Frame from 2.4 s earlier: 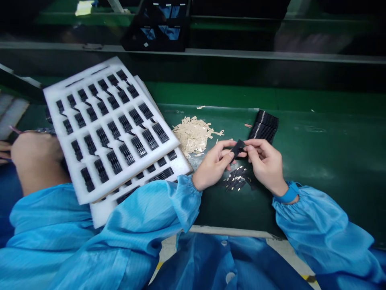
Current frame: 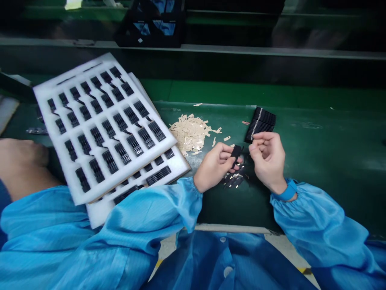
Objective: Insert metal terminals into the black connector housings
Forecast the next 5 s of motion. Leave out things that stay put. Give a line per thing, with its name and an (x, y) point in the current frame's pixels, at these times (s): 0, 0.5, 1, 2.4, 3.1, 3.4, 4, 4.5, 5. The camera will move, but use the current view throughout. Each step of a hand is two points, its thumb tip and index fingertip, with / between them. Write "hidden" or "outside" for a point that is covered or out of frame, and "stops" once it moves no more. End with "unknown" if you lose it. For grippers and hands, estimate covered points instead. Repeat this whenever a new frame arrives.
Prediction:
black connector housing: hidden hidden hidden hidden hidden hidden (260, 142) (238, 148) (223, 146)
left hand: (236, 158)/(232, 154) (240, 157)/(233, 152) (238, 155)/(236, 152) (237, 154)/(234, 152) (240, 157)/(236, 158) (238, 154)/(234, 154) (223, 139)/(232, 150) (239, 152)/(234, 149) (227, 141)/(225, 141)
right hand: (248, 147)/(252, 141) (238, 150)/(244, 152) (242, 152)/(243, 150) (246, 142)/(244, 142) (241, 155)/(235, 153) (235, 154)/(235, 149) (254, 141)/(259, 141) (246, 150)/(246, 153) (247, 155)/(242, 154)

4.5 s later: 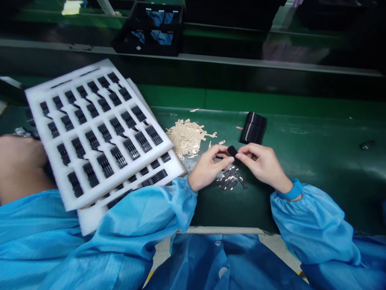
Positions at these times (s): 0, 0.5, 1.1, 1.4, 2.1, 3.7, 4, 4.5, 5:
black connector housing: (232, 151) (218, 150) (218, 153) (216, 153) (208, 147) hidden (215, 153) (211, 148) (222, 156)
thin black terminal strip: hidden hidden (230, 156) (228, 160) (233, 153) hidden (230, 157) (225, 148) (232, 158)
left hand: (233, 155)/(229, 152) (222, 145)/(220, 145) (230, 155)/(225, 159) (228, 154)/(225, 156) (216, 148)/(212, 154) unknown
right hand: (239, 153)/(240, 156) (241, 158)/(236, 157) (232, 155)/(235, 156) (228, 161)/(230, 163) (234, 156)/(234, 160) (230, 153)/(234, 155) (245, 142)/(243, 152) (245, 143)/(243, 156) (233, 154)/(237, 160)

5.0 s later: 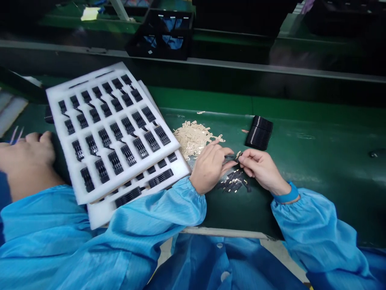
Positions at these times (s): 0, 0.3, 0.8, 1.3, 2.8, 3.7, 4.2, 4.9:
black connector housing: (228, 159) (222, 152) (230, 150) (231, 155) (235, 155) (228, 156) (233, 158) (236, 157)
thin black terminal strip: (238, 160) (241, 153) (243, 143) (239, 155) (238, 155) (235, 155) hidden hidden
left hand: (237, 163)/(231, 153) (227, 146)/(229, 146) (231, 152)/(223, 150) (235, 163)/(235, 156) (237, 166)/(237, 157) (235, 154)/(228, 155) (237, 165)/(232, 162) (234, 163)/(236, 158)
right hand: (239, 157)/(242, 163) (242, 152)/(247, 155) (245, 153)/(247, 145) (240, 158)/(243, 158) (239, 160)/(240, 161) (243, 159)/(238, 154) (240, 161)/(240, 163) (239, 158)/(241, 160)

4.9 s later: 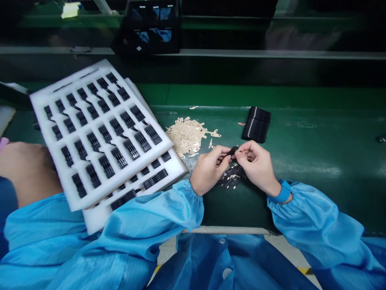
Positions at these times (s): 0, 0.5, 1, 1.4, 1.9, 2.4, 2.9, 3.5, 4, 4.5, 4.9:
black connector housing: (233, 151) (230, 152) (233, 151) (231, 154) (232, 152) (231, 154) (231, 160) (234, 150) (261, 114) (278, 84) (278, 84)
left hand: (231, 158)/(232, 153) (233, 155)/(233, 154) (234, 157)/(235, 155) (235, 154)/(229, 160) (233, 152)/(228, 158) (233, 153)/(226, 158) (234, 156)/(226, 161) (226, 149)/(223, 157) (223, 144)/(229, 156) (226, 147)/(230, 158) (226, 146)/(230, 157)
right hand: (236, 153)/(238, 155) (242, 148)/(243, 152) (236, 150)/(241, 152) (238, 154)/(238, 151) (243, 149)/(245, 148) (240, 147)/(243, 151) (237, 154)/(231, 157) (242, 145)/(237, 146) (255, 135)/(249, 136) (254, 138)/(256, 138) (255, 141)/(256, 139)

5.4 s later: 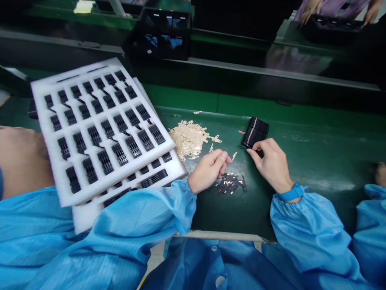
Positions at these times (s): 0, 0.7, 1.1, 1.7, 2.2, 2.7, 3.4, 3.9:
black connector housing: (253, 149) (222, 150) (219, 149) (224, 159) (220, 155) (217, 153) (217, 153) (223, 157)
thin black terminal strip: hidden hidden (232, 167) (237, 162) (236, 156) (240, 149) (240, 152) (233, 161)
left hand: (227, 154)/(230, 163) (225, 153)/(226, 145) (221, 150)/(220, 150) (235, 165)/(229, 167) (228, 155)/(224, 160) (226, 154)/(222, 158) (227, 154)/(227, 154) (237, 162)/(234, 162)
right hand: (250, 151)/(253, 152) (230, 172)/(230, 171) (234, 170)/(236, 173) (240, 160)/(241, 166) (239, 158)/(237, 161) (243, 152)/(239, 154) (241, 154)/(238, 161) (233, 164)/(233, 169)

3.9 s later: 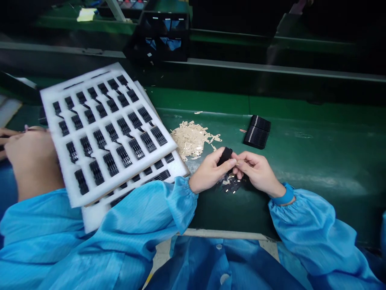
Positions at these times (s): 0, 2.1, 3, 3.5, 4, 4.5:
black connector housing: (225, 156) (199, 144) (226, 162) (198, 142) (214, 147) (222, 157)
thin black terminal strip: (235, 160) (238, 152) (234, 162) (210, 137) (227, 149) (238, 158)
left hand: (239, 160)/(236, 161) (215, 142)/(212, 134) (229, 166)/(232, 163) (211, 138)/(207, 142) (226, 148)/(223, 153) (231, 158)/(226, 155)
right hand: (235, 163)/(235, 168) (241, 153)/(242, 156) (236, 165)/(235, 165) (241, 154)/(239, 152) (237, 152)/(238, 158) (243, 150)/(241, 165)

